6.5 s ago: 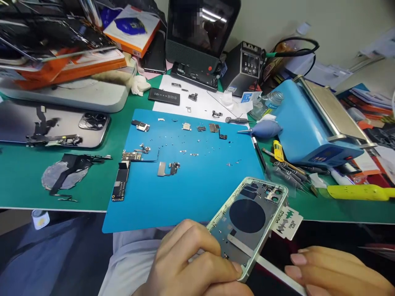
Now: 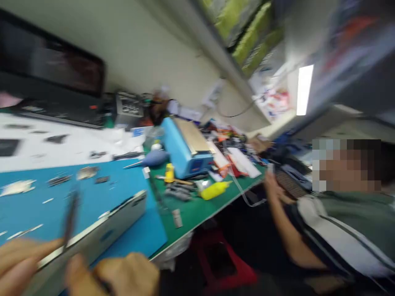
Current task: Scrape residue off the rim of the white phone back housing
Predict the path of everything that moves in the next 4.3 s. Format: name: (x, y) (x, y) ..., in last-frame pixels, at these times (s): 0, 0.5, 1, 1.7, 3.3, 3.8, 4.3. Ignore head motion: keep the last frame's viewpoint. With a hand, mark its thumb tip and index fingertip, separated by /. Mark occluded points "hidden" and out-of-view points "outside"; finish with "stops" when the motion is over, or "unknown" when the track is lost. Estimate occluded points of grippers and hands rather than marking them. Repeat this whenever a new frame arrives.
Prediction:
white phone back housing: hidden hidden (115, 237) (108, 223) (86, 249) (81, 246) (93, 231)
metal tweezers: hidden hidden (91, 204) (65, 191) hidden (64, 274) (126, 230)
double-edge razor blade: hidden hidden (134, 201) (123, 192) (117, 228) (102, 231) (125, 205)

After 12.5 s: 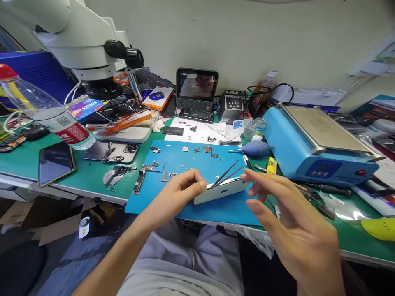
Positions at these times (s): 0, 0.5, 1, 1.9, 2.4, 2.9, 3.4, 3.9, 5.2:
white phone back housing: (222, 190) (209, 192) (204, 191) (210, 190) (208, 192) (212, 192) (217, 190) (217, 190) (225, 191)
metal tweezers: (226, 174) (224, 180) (229, 177) (233, 184) (231, 185) (242, 180) (251, 177) (246, 182) (247, 177)
left hand: (209, 178)/(200, 191) (211, 181)/(205, 192) (208, 181)/(207, 185) (210, 187)/(209, 188) (209, 182)/(208, 188) (211, 187)/(208, 190) (212, 189)/(210, 192) (212, 188)/(210, 192) (214, 195)/(215, 194)
right hand: (250, 198)/(249, 174) (219, 185)/(217, 182) (220, 184)/(218, 177) (226, 185)/(222, 176) (220, 187)/(216, 180) (230, 179)/(239, 176) (248, 173)/(258, 171) (235, 176)/(244, 175) (245, 182)/(247, 181)

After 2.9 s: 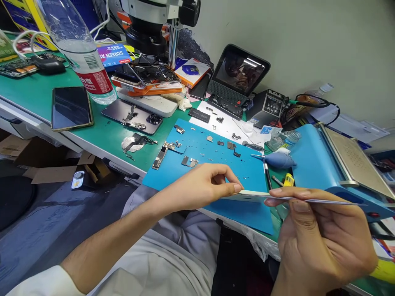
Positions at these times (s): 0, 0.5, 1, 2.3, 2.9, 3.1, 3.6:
white phone back housing: (247, 197) (253, 196) (254, 196) (258, 199) (257, 196) (255, 198) (250, 201)
metal tweezers: (302, 200) (307, 198) (314, 206) (317, 201) (328, 212) (325, 211) (326, 206)
left hand: (251, 192)/(239, 192) (251, 195)/(240, 194) (251, 193)/(240, 194) (246, 199)/(243, 198) (232, 204)/(237, 208) unknown
right hand: (284, 193)/(299, 194) (308, 194)/(317, 195) (297, 194)/(311, 197) (310, 205)/(317, 206) (311, 208)/(327, 206) (307, 203)/(325, 204) (312, 198)/(321, 201)

